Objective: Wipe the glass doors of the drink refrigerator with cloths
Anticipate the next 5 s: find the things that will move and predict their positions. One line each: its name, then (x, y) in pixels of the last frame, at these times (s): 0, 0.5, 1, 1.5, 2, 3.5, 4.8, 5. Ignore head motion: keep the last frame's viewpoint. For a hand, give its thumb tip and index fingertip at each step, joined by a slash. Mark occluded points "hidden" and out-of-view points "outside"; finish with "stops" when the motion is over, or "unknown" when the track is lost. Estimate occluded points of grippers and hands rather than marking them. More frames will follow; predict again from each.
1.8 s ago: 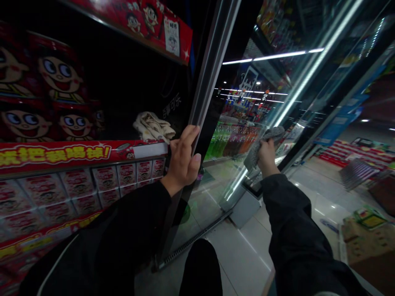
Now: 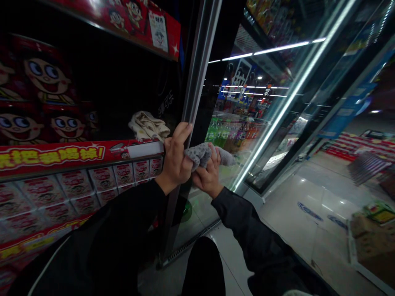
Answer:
gray patterned cloth: (202, 155) (256, 145) (236, 147) (225, 157) (254, 154) hidden hidden (176, 208)
left hand: (190, 163)/(191, 127) (192, 157)/(191, 125) stops
right hand: (190, 175)/(186, 167) (249, 148)/(248, 145) (226, 154)/(229, 144) (220, 163)/(218, 159) (249, 146)/(248, 144) unknown

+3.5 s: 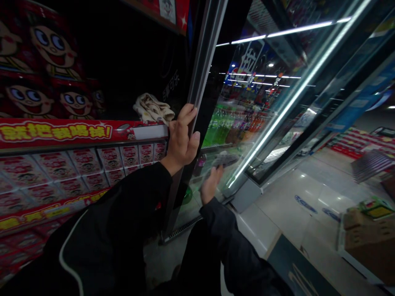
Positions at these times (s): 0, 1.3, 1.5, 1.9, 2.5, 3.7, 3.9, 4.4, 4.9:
gray patterned cloth: hidden hidden (177, 192) (235, 167) hidden (237, 127) (205, 136) (254, 126) hidden

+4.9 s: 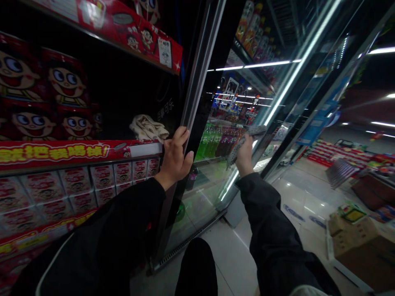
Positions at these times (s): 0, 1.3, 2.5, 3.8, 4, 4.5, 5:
gray patterned cloth: hidden (241, 128) (247, 140) (237, 146) (215, 149) (229, 154) (245, 155)

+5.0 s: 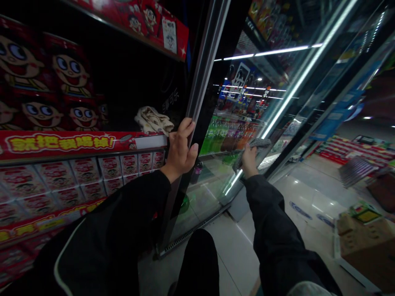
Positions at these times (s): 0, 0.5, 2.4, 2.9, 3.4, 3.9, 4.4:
gray patterned cloth: (252, 149) (196, 172) (245, 166) (189, 195) (208, 194) (210, 202) hidden
cream cloth: (154, 121) (154, 121) (154, 121) (154, 121) (154, 121) (154, 124) (138, 102)
left hand: (196, 148)/(195, 123) (195, 150)/(194, 123) (196, 150)/(194, 123) (197, 150)/(193, 122) (191, 146)/(194, 124) (163, 126)/(155, 109) (134, 122)/(133, 105)
right hand: (243, 139)/(247, 138) (184, 183)/(182, 176) (236, 161)/(239, 159) (180, 204)/(181, 192) (212, 191)/(210, 184) (216, 190)/(213, 174) unknown

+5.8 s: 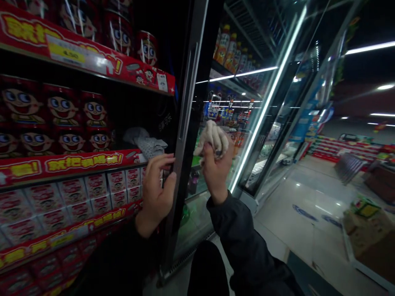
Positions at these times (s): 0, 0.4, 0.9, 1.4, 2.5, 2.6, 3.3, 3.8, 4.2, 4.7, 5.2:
cream cloth: (213, 140) (194, 133) (237, 137) (232, 139) (239, 142) (235, 139) (222, 146) (237, 152) (190, 165) (233, 150) (233, 146)
left hand: (173, 172)/(177, 160) (185, 149)/(183, 131) (189, 152)/(184, 134) (186, 153)/(184, 135) stops
right hand: (206, 145)/(214, 132) (185, 147)/(193, 128) (233, 140)/(238, 135) (229, 135)/(233, 132) (236, 141)/(241, 136) (231, 141)/(237, 134) (217, 152)/(221, 144) (233, 146)/(237, 144) (185, 176)/(190, 160) (229, 157)/(233, 147) (228, 147)/(233, 140)

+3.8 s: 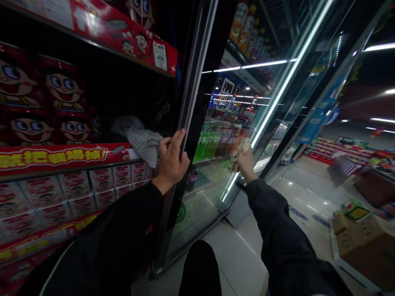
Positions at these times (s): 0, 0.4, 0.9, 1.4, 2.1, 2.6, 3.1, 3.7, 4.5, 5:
cream cloth: (242, 150) (189, 165) (238, 149) (239, 145) (227, 133) (249, 141) (192, 139) (248, 136) (194, 146) (240, 142)
right hand: (239, 144)/(242, 142) (183, 176)/(190, 159) (232, 156)/(237, 145) (233, 145)/(239, 137) (219, 143)/(225, 130) (246, 135)/(248, 131) (186, 149)/(191, 131) (243, 143)/(249, 131) (184, 155)/(192, 137) (234, 148)/(239, 137)

